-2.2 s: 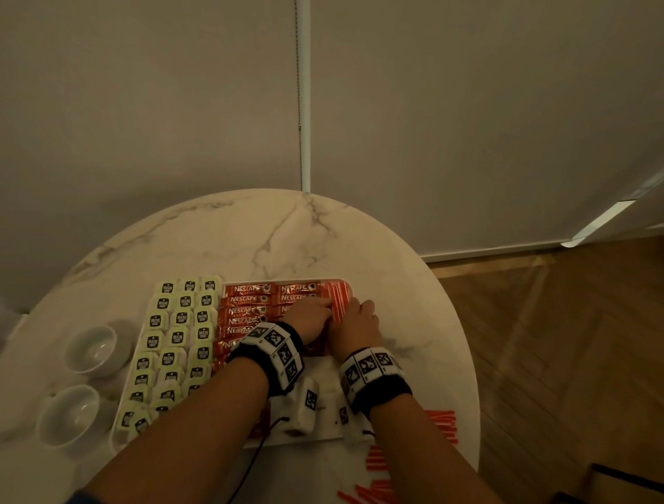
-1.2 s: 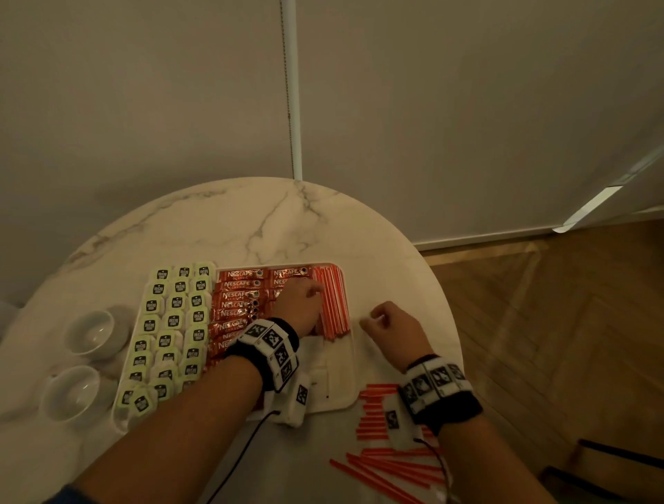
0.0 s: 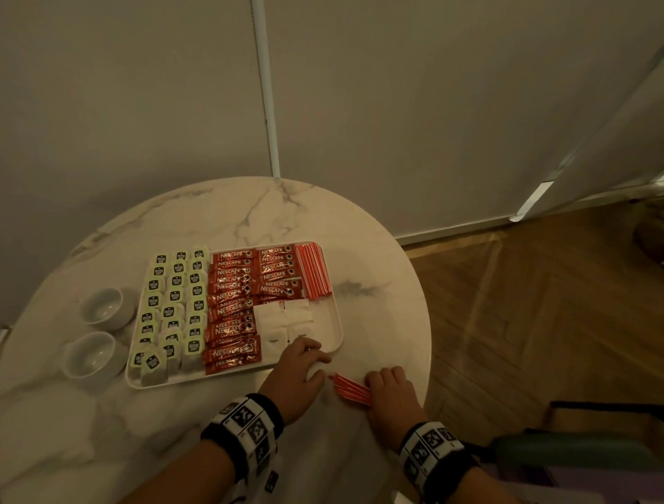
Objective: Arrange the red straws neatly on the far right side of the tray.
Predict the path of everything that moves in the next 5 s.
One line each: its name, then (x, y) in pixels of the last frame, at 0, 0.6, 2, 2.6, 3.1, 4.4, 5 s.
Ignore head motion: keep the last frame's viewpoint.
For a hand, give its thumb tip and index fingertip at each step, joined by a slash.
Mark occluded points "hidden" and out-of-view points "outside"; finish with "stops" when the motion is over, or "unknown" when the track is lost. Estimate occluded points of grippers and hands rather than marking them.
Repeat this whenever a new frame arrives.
bundle of red straws: (356, 391) (353, 391) (363, 367) (332, 311) (328, 312) (326, 321) (326, 318)
left hand: (323, 367)/(332, 356) (314, 362)/(323, 349) (367, 380)/(372, 347) (304, 288)/(307, 287) (303, 276)/(306, 282) (334, 349)/(331, 335) (332, 341)/(328, 335)
right hand: (366, 389)/(361, 375) (362, 393)/(356, 382) (339, 376)/(342, 365) (334, 331)/(335, 319) (328, 336)/(348, 304) (326, 356)/(335, 339) (325, 346)/(337, 332)

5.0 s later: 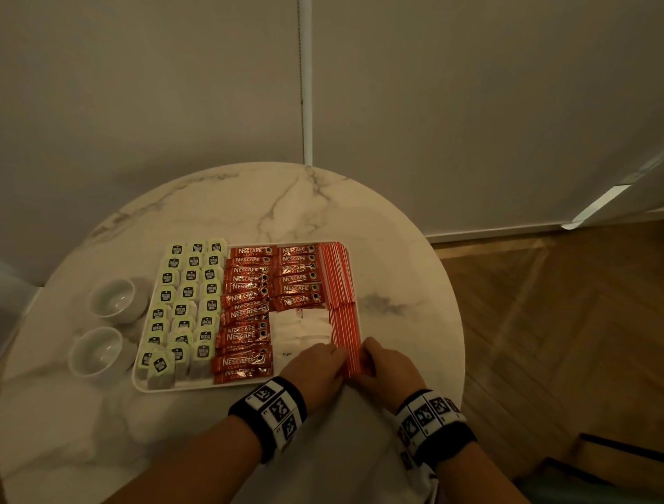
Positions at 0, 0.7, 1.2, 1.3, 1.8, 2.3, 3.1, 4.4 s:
bundle of red straws: (336, 274) (336, 274) (334, 265) (332, 264) (330, 262) (328, 264) (333, 269) (333, 269)
left hand: (351, 368)/(347, 358) (355, 369)/(348, 353) (299, 298)/(292, 306) (292, 299)/(288, 308) (272, 303)/(271, 312) (268, 306)/(266, 312) (276, 313)/(274, 321) (353, 361)/(357, 327)
right hand: (343, 371)/(358, 356) (347, 369)/(359, 357) (323, 277)/(349, 267) (317, 278)/(346, 266) (330, 269)/(344, 267) (335, 268)/(341, 271) (342, 341)/(350, 345) (347, 363)/(344, 324)

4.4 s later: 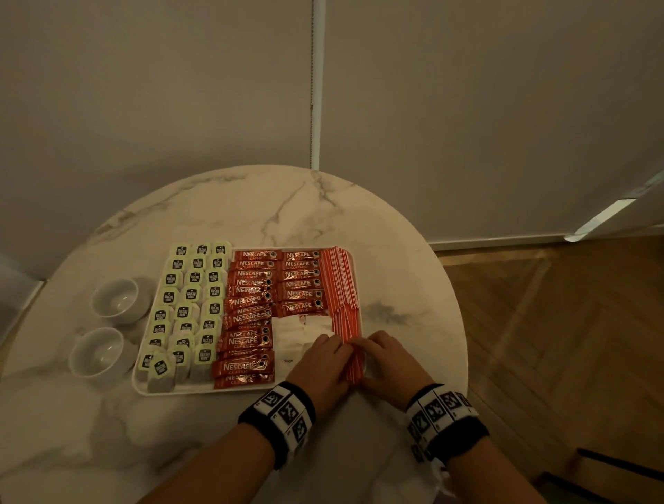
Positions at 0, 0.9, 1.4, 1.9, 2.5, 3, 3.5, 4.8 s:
bundle of red straws: (350, 341) (349, 339) (334, 291) stops
white tray of coffee sachets and creamers: (250, 316) (250, 316) (250, 316) (251, 319) (253, 296) (254, 272) (248, 269) (248, 269)
small white cup: (101, 354) (101, 354) (101, 354) (101, 354) (101, 354) (101, 354) (99, 341) (114, 346)
small white cup: (120, 300) (120, 300) (120, 300) (120, 300) (120, 300) (120, 300) (120, 300) (128, 240)
left hand: (355, 371)/(360, 336) (361, 372)/(357, 339) (327, 356)/(318, 339) (128, 383)/(127, 395) (154, 361)/(160, 361) (171, 342)/(171, 338) (92, 336)/(63, 315) (116, 352)/(93, 299)
right hand: (349, 372)/(347, 333) (360, 352)/(355, 334) (368, 345)/(370, 350) (371, 361)/(360, 367) (361, 348)/(353, 345) (354, 318)/(349, 317) (190, 272)/(200, 249) (122, 257)/(132, 219)

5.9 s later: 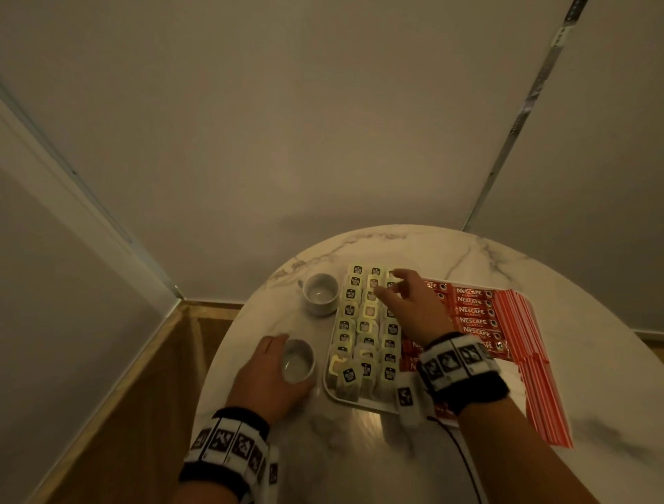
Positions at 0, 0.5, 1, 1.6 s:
small white cup: (296, 363) (311, 327) (311, 334) (311, 334)
left hand: (319, 373)/(288, 329) (333, 339)/(304, 315) (330, 288)/(302, 253) (343, 305)/(314, 275)
right hand: (376, 287)/(390, 271) (448, 349)/(451, 327) (464, 361)/(467, 336) (472, 371)/(474, 350)

